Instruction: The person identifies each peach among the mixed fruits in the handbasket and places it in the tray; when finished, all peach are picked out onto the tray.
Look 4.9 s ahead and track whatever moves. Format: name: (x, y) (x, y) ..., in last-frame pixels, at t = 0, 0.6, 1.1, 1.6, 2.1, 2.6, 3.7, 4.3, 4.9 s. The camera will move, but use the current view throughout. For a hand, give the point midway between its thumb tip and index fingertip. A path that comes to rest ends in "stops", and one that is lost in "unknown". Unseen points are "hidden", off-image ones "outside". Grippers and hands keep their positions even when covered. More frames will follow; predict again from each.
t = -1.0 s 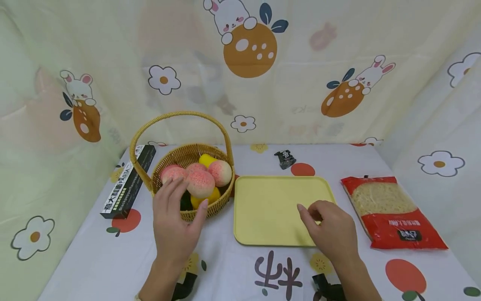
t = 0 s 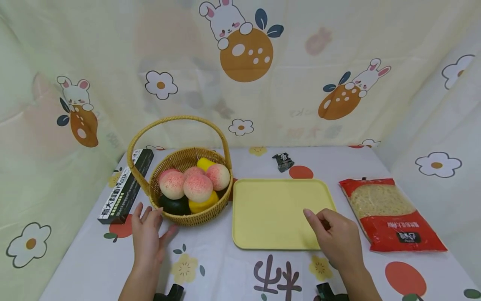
pink and cream peach: (198, 187) (198, 187) (198, 187) (198, 187) (198, 187) (198, 188) (196, 189) (195, 190) (224, 190)
right hand: (315, 217) (313, 210) (303, 209) (262, 192) (220, 184) (201, 187) (194, 192) (193, 192) (220, 192)

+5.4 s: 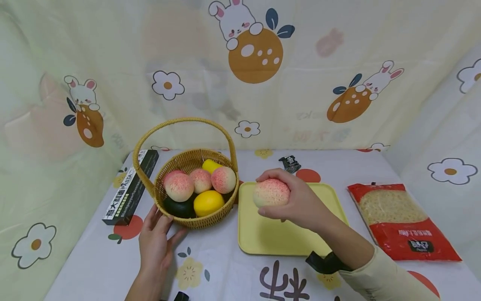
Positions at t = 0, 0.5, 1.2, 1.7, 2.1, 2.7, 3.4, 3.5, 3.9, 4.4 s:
pink and cream peach: (271, 195) (302, 182) (263, 187) (253, 190) (254, 191) (251, 194) stops
right hand: (266, 194) (298, 178) (262, 185) (252, 187) (257, 186) (271, 180) (303, 203) (306, 205) (291, 199) (246, 186)

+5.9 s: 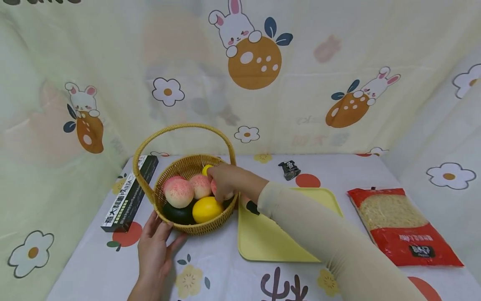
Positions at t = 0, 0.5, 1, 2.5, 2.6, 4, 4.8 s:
pink and cream peach: (221, 186) (221, 186) (220, 185) (235, 171) (249, 166) (287, 192) (285, 197)
right hand: (224, 190) (224, 189) (221, 187) (236, 170) (249, 164) (286, 188) (284, 194)

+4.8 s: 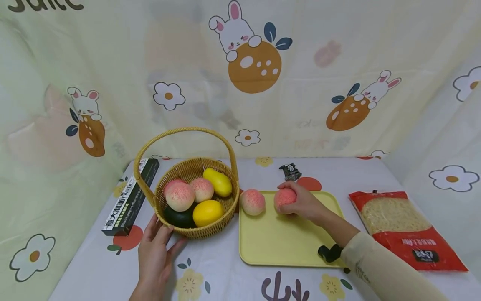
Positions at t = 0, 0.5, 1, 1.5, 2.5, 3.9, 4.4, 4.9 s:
pink and cream peach: (286, 201) (286, 206) (292, 206) (298, 209) (317, 203) stops
right hand: (285, 197) (286, 203) (291, 200) (305, 197) (255, 189) (180, 197) (178, 203) (181, 200)

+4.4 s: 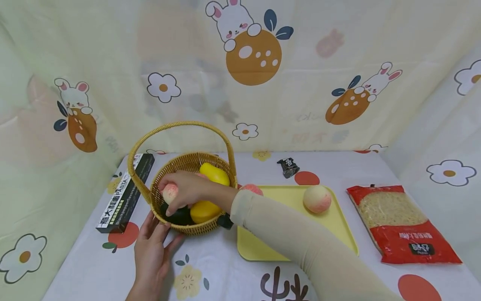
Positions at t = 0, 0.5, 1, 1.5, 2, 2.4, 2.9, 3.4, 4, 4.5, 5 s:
pink and cream peach: (174, 193) (174, 192) (191, 196) (229, 198) (265, 207) (295, 218) (307, 236) (298, 242) (271, 234) (260, 225) (256, 225)
right hand: (175, 200) (177, 197) (193, 199) (228, 200) (262, 206) (291, 216) (301, 230) (294, 237) (270, 231) (259, 222) (255, 222)

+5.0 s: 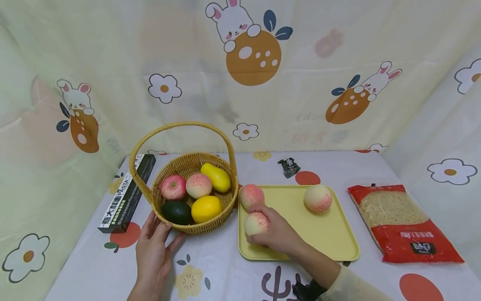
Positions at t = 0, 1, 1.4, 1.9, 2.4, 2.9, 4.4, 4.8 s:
right hand: (256, 222) (289, 222) (313, 230) (314, 220) (260, 200) (219, 188) (198, 193) (197, 192)

